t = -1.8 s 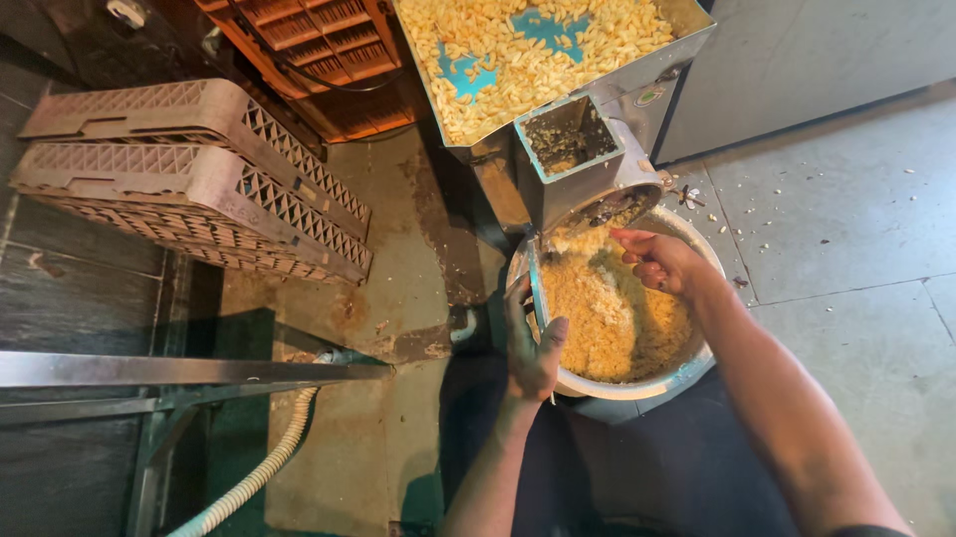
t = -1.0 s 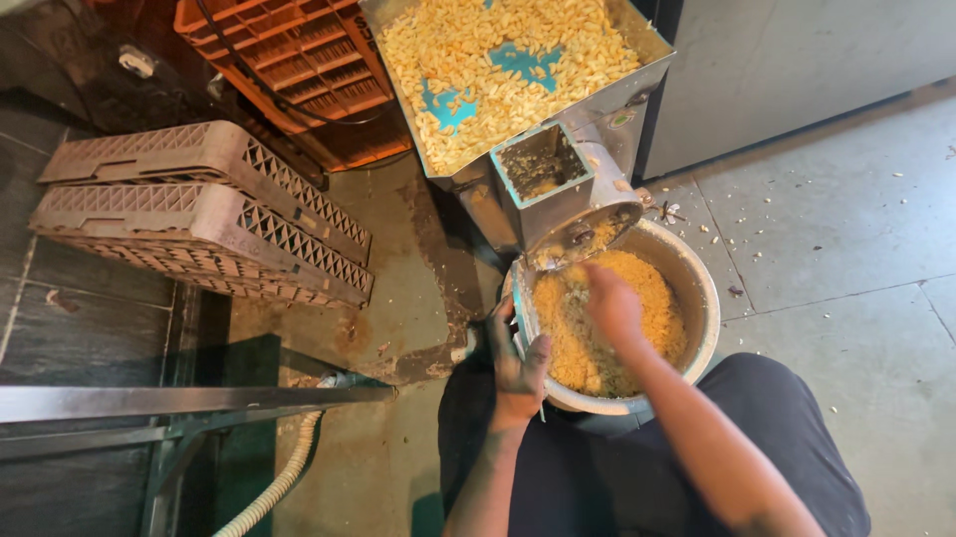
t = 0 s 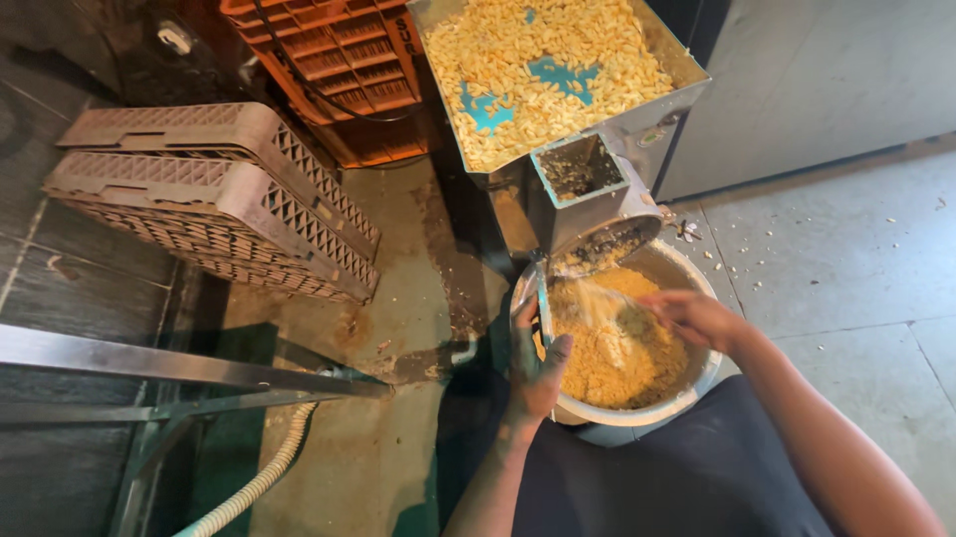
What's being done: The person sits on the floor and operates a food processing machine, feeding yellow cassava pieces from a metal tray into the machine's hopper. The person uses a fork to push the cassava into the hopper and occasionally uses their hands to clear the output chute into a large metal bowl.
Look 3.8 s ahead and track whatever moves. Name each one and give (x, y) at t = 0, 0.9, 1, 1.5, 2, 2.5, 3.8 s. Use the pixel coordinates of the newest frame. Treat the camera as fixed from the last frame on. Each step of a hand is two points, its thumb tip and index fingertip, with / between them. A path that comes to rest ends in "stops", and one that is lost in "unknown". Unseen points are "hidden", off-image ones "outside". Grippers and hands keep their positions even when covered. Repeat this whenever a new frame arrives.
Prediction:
metal fork: (621, 298) (638, 264) (648, 256) (608, 270) (644, 326) (583, 279) (656, 291)
right hand: (656, 311)/(637, 304) (644, 291)/(639, 269) (658, 289)/(655, 264) (617, 286)/(611, 271) (674, 335)/(653, 314) (596, 293)/(589, 264) (665, 323)/(662, 296)

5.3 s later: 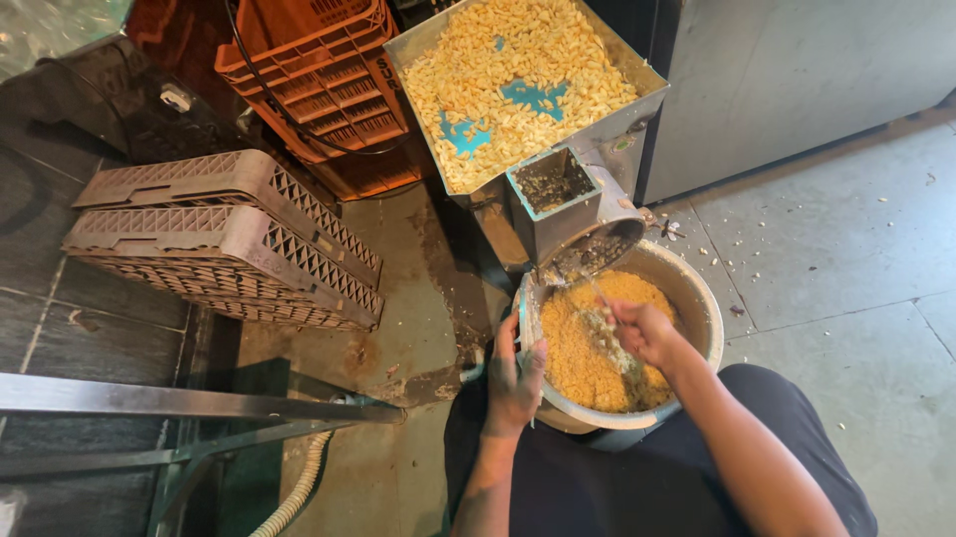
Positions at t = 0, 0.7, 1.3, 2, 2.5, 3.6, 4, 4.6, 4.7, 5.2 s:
metal fork: (602, 295) (553, 272) (624, 252) (611, 325) (608, 292) (626, 340) (614, 381) (619, 379) (631, 350) (581, 371)
right hand: (620, 310)/(602, 301) (572, 301)/(559, 277) (636, 277)/(629, 253) (648, 334)/(626, 322) (629, 323)/(609, 305) (664, 345)/(636, 327) (649, 402)/(620, 383) (669, 397)/(635, 376) (661, 369)/(645, 351) (601, 380)/(590, 371)

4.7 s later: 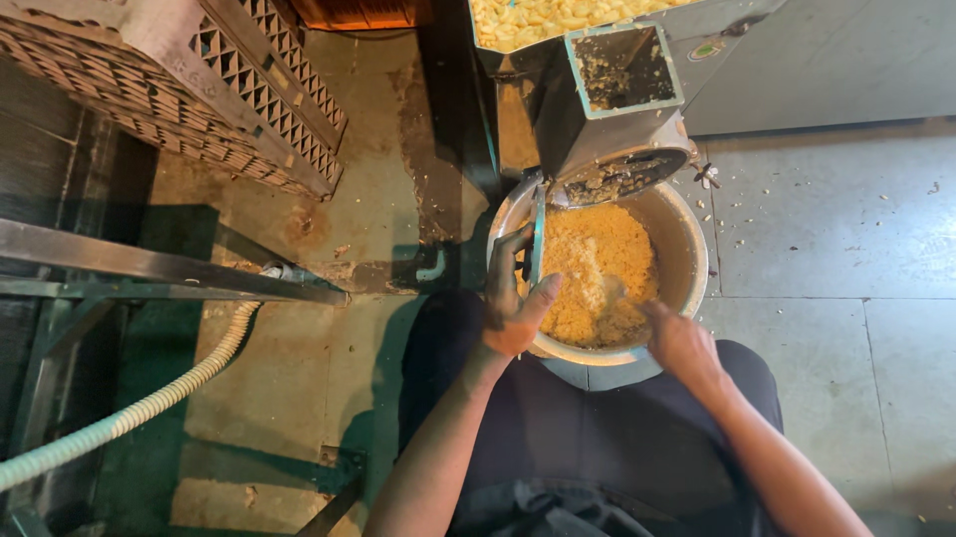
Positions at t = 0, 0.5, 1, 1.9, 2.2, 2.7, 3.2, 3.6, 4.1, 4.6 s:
metal fork: (630, 301) (567, 306) (623, 278) (798, 296) (804, 161) (762, 143) (766, 182) (770, 223) (690, 74) (697, 69)
round metal machine cover: (538, 239) (537, 240) (538, 234) (558, 237) (617, 230) (615, 184) (619, 180) (628, 186) stops
left hand: (557, 278)/(531, 231) (556, 280)/(532, 231) (557, 274)/(530, 225) (641, 332)/(624, 262) (700, 283)/(728, 228) (665, 222)/(724, 144) (725, 238)/(736, 170) (739, 263)/(743, 248) (661, 86)/(671, 74) (662, 83)/(672, 69)
right hand: (656, 329)/(645, 307) (586, 321)/(576, 309) (658, 312)/(641, 286) (783, 300)/(736, 285) (779, 175)/(748, 168) (738, 149)/(720, 168) (736, 217)/(737, 196) (661, 251)/(703, 219) (673, 216)/(684, 207) (696, 205)/(691, 199)

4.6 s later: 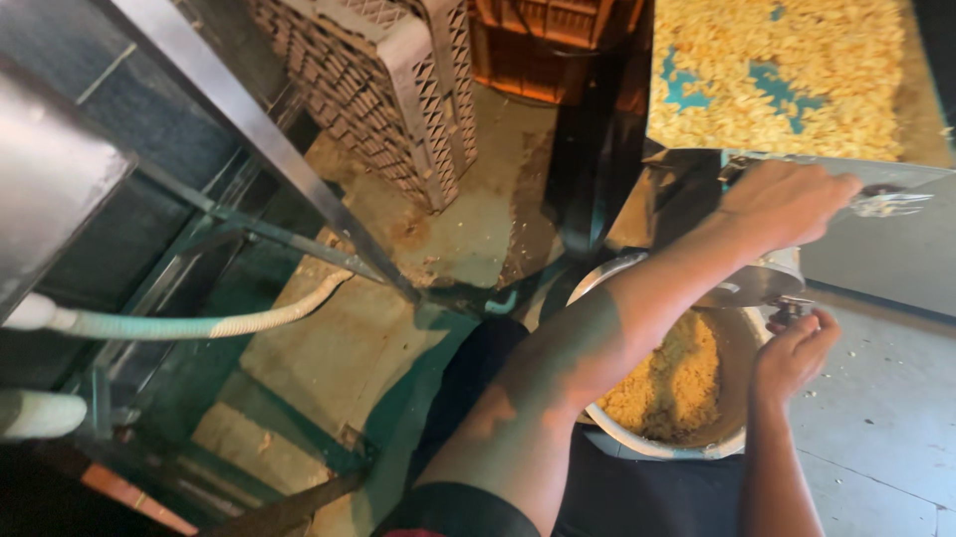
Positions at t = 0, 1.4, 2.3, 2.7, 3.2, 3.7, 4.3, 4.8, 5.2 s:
metal fork: (857, 201) hidden (867, 212) (859, 205) (859, 214) (881, 163) outside outside (817, 268)
pile of yellow cassava pieces: (777, 78) (777, 78) (777, 78) (777, 78) (777, 78) (777, 78) (777, 78) (777, 78) (828, 96)
left hand: (819, 204)/(833, 195) (826, 205)/(820, 205) (835, 208)/(845, 203) (827, 201)/(836, 196) (832, 207)/(837, 204) (831, 175)/(853, 155) outside outside (833, 1)/outside
right hand: (806, 325)/(801, 319) (783, 322)/(781, 315) (800, 310)/(790, 304) (787, 310)/(800, 302) (822, 310)/(819, 308) (843, 279)/(845, 273) (771, 395)/(751, 390) (873, 296)/(856, 284) (811, 273)/(785, 278)

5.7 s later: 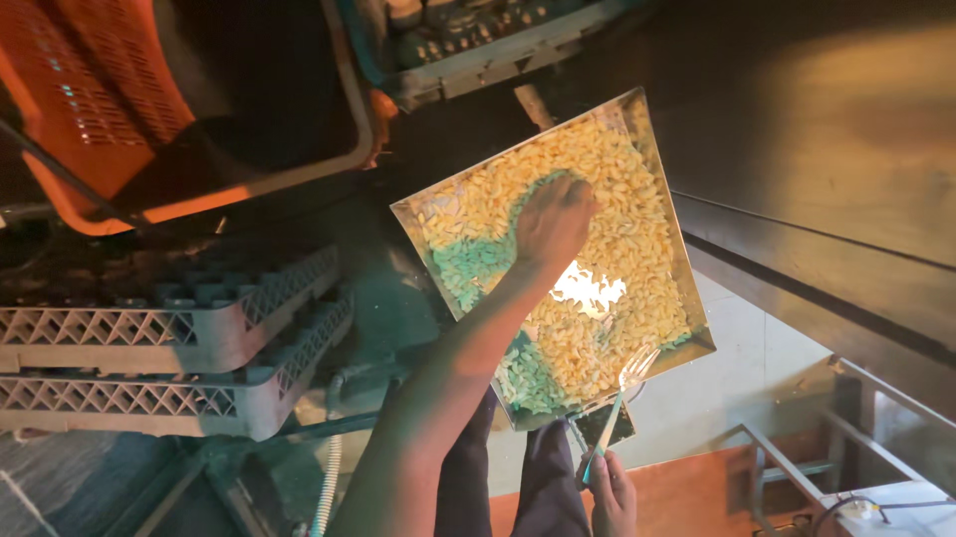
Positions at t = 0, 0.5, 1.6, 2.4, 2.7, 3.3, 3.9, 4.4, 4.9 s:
metal fork: (614, 413) (623, 418) (637, 349) (632, 352) (627, 350) (643, 362) (634, 358) (646, 371) (633, 363)
pile of yellow cassava pieces: (560, 268) (552, 254) (585, 300) (569, 291) (573, 283) (584, 290) (581, 281) (597, 291) (586, 267)
left hand: (595, 205)/(582, 196) (571, 194)/(570, 198) (547, 227)/(538, 193) (591, 202)/(601, 168) (631, 187)/(631, 156) (605, 172)/(622, 146) (556, 258)/(555, 227) (613, 262)/(632, 227) (638, 156)/(625, 108)
right hand: (601, 456)/(585, 452) (615, 461)/(597, 463) (642, 396)/(631, 392) (638, 401)/(627, 393) (635, 404)/(625, 395) (645, 413)/(636, 402) (636, 416)/(627, 402) (647, 421)/(638, 408) (637, 416)/(628, 404)

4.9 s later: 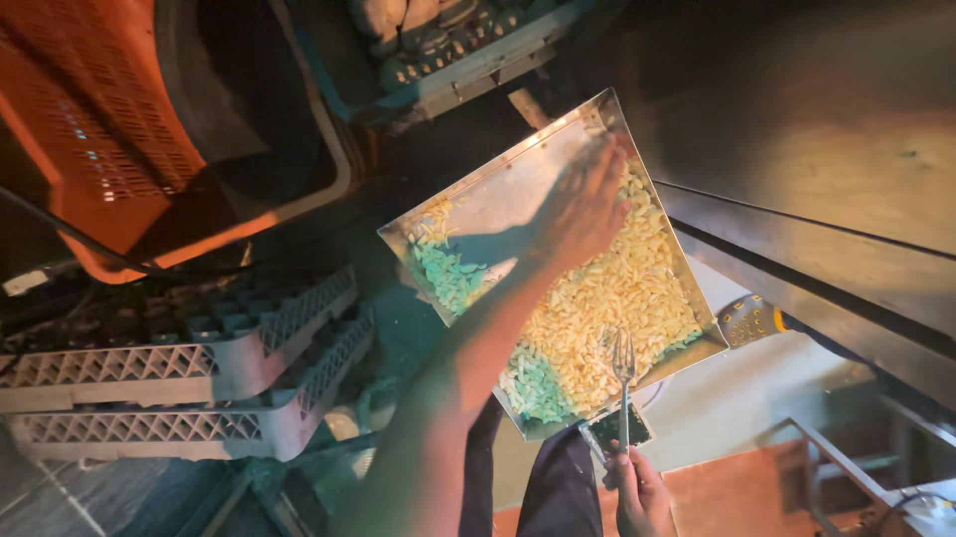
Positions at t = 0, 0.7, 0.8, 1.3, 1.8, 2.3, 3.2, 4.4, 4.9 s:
metal fork: (624, 400) (619, 414) (614, 412) (618, 426) (604, 421) (610, 394) (629, 275) stops
pile of yellow cassava pieces: (575, 306) (543, 335) (541, 341) (549, 338) (528, 324) (499, 303) (557, 343) (579, 360) (595, 349)
left hand: (628, 200)/(615, 150) (598, 332)/(599, 315) (569, 266)/(567, 256) (590, 269)/(613, 252) (607, 282)/(617, 252) (575, 332)/(575, 323) (511, 352)/(530, 331) (484, 211)/(480, 205) (493, 207)/(491, 215)
right hand: (625, 458)/(617, 443) (621, 470)/(616, 452) (615, 474)/(611, 456) (616, 485)/(613, 467) (603, 469)/(599, 455) (617, 450)/(612, 435) (712, 333)/(724, 314) (508, 312)/(496, 284) (529, 328)/(497, 311)

